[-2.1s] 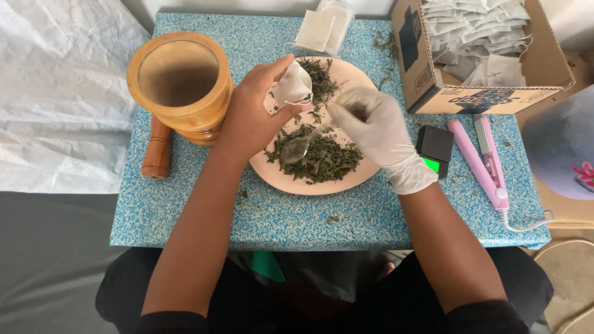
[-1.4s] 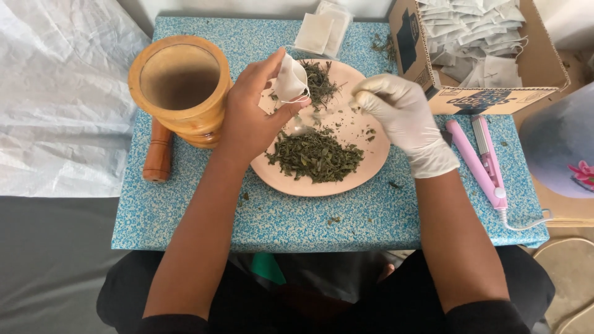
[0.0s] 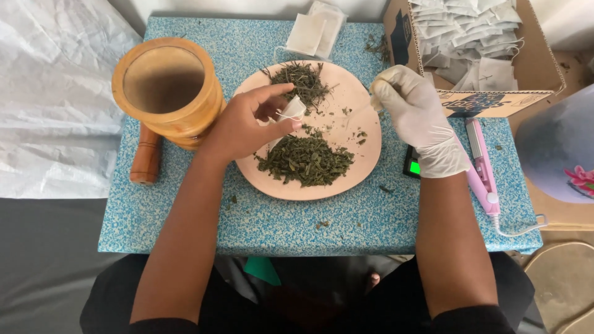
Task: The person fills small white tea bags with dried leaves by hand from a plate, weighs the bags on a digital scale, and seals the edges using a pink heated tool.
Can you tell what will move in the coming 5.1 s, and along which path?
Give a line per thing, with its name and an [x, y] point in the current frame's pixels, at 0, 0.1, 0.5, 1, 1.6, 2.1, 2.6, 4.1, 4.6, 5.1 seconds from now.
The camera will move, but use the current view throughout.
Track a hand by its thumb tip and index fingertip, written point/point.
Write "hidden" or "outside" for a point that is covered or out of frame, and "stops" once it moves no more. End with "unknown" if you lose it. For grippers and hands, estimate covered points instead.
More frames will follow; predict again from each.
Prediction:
white drawstring tea bag: [291, 112] [292, 119] [300, 128] [295, 114] [285, 99] [287, 105] [289, 107] [302, 109] [300, 104] [298, 105]
clear plastic spoon: [351, 113] [348, 115] [340, 120] [339, 115] [351, 92] [346, 89] [343, 93] [328, 100] [326, 103] [321, 109]
left hand: [296, 128]/[290, 86] [299, 128]/[294, 94] [305, 140]/[306, 103] [299, 127]/[299, 88] [294, 121]/[285, 75] [300, 122]/[294, 80] [302, 118]/[299, 79] [306, 126]/[306, 82] [297, 117]/[298, 81] [295, 117]/[295, 80]
right hand: [377, 82]/[373, 90] [372, 84]/[365, 92] [356, 91]/[351, 97] [360, 83]/[358, 89] [401, 64]/[392, 73] [396, 66]/[386, 76] [387, 69]/[376, 77] [338, 92]/[335, 91] [344, 102]/[343, 96] [338, 111]/[333, 102]

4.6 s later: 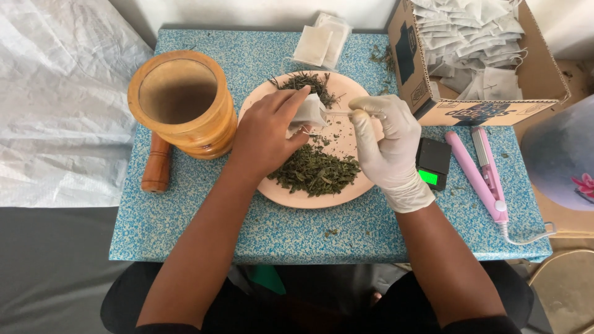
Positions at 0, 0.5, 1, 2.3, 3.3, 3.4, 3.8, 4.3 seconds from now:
white drawstring tea bag: [310, 112] [307, 113] [294, 105] [292, 106] [290, 103] [290, 102] [292, 105] [293, 106]
clear plastic spoon: [338, 112] [333, 118] [354, 97] [332, 155] [338, 116] [337, 116] [351, 119] [345, 127]
left hand: [306, 125]/[308, 90] [304, 125]/[305, 89] [303, 118]/[292, 77] [310, 121]/[290, 78] [305, 118]/[287, 75] [304, 118]/[287, 76] [308, 119]/[290, 78] [309, 121]/[292, 78]
right hand: [356, 111]/[354, 105] [350, 120]/[345, 111] [408, 95]/[388, 88] [350, 120]/[342, 131] [367, 98]/[359, 101] [366, 97]/[358, 100] [382, 86]/[370, 101] [364, 94]/[356, 109]

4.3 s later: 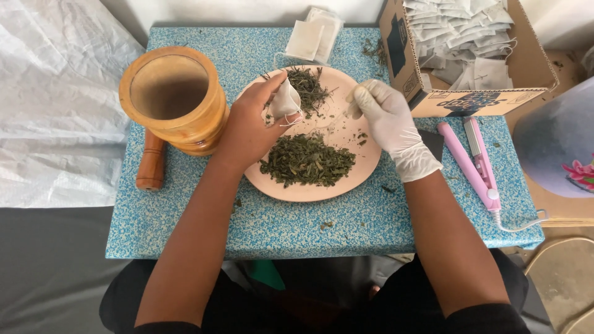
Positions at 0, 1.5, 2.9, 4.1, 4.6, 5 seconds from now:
clear plastic spoon: [338, 121] [343, 109] [344, 107] [331, 116] [335, 121] [336, 118]
left hand: [302, 114]/[284, 72] [302, 118]/[286, 75] [302, 119]/[290, 78] [296, 104]/[275, 67] stops
right hand: [356, 87]/[349, 102] [380, 74]/[367, 87] [384, 69]/[373, 83] [364, 91]/[357, 93] [355, 94]/[350, 103] [360, 83]/[357, 97]

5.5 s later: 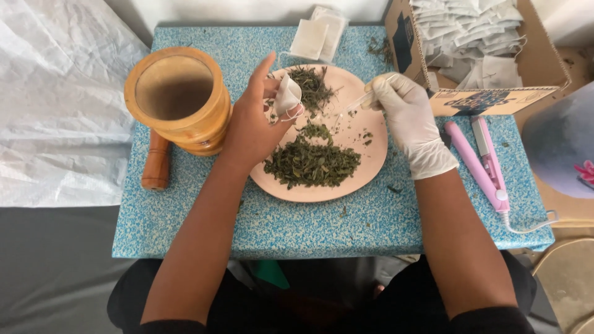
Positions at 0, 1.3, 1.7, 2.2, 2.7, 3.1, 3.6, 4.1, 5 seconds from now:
white drawstring tea bag: [288, 96] [289, 101] [293, 106] [294, 112] [299, 117] [304, 122] [299, 115] [299, 114] [296, 109]
clear plastic spoon: [345, 110] [355, 91] [349, 87] [341, 95] [338, 104] [332, 110] [328, 109] [345, 101] [358, 93]
left hand: [300, 108]/[270, 54] [302, 112]/[289, 74] [309, 118]/[297, 80] [309, 121]/[301, 85] [311, 124]/[310, 88] [313, 131]/[317, 88] [310, 129]/[307, 91] [304, 128]/[305, 91] [312, 121]/[297, 85]
right hand: [375, 79]/[366, 92] [401, 65]/[389, 73] [399, 66]/[386, 71] [380, 72]/[374, 77] [366, 82]/[362, 85] [346, 93]/[345, 94] [347, 97]/[344, 96] [388, 88]/[372, 89] [423, 72]/[397, 78]

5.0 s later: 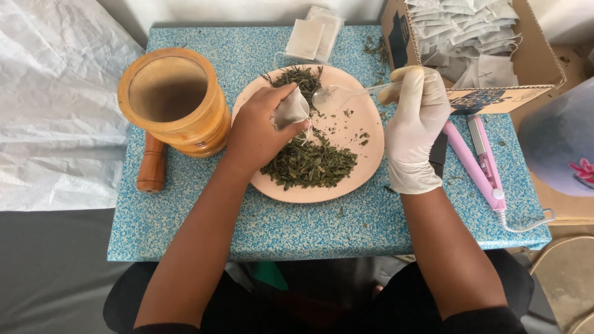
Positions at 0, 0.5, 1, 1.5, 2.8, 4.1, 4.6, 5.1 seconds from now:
white drawstring tea bag: [291, 109] [302, 114] [297, 108] [293, 105] [283, 90] [287, 94] [287, 95] [293, 107]
clear plastic spoon: [354, 93] [336, 103] [334, 99] [365, 79] [332, 104] [332, 126] [343, 103] [352, 90]
left hand: [308, 121]/[293, 85] [309, 128]/[308, 93] [305, 129]/[296, 79] [300, 123]/[287, 78] [298, 110]/[281, 73] [300, 113]/[285, 78] [299, 113]/[284, 78] [301, 120]/[295, 82]
right hand: [418, 71]/[392, 78] [375, 80]/[357, 90] [364, 84]/[352, 87] [421, 66]/[405, 71] [369, 78]/[360, 87] [345, 96]/[345, 105] [382, 69]/[374, 83] [401, 63]/[390, 72]

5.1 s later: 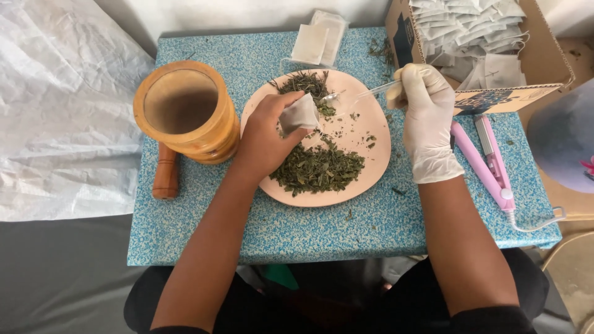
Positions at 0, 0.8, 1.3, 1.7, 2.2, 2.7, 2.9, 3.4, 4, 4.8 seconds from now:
white drawstring tea bag: [300, 114] [309, 120] [309, 117] [309, 118] [301, 118] [303, 119] [305, 121] [309, 113] [306, 110] [288, 99]
clear plastic spoon: [357, 96] [346, 106] [349, 102] [344, 106] [332, 112] [333, 111] [336, 110] [341, 104] [346, 100] [348, 112]
left hand: [308, 127]/[301, 90] [317, 134]/[314, 96] [314, 132]/[311, 94] [312, 131]/[311, 96] [306, 131]/[304, 95] [309, 129]/[303, 100] [309, 131]/[306, 102] [316, 129]/[309, 86] [309, 124]/[305, 86] [295, 114]/[281, 75]
right hand: [406, 68]/[395, 77] [374, 84]/[364, 91] [379, 87]/[368, 89] [376, 88]/[363, 90] [349, 103]/[339, 104] [363, 97]/[349, 108] [364, 95]/[349, 103] [368, 94]/[354, 96] [377, 89]/[364, 89] [383, 81]/[373, 94]

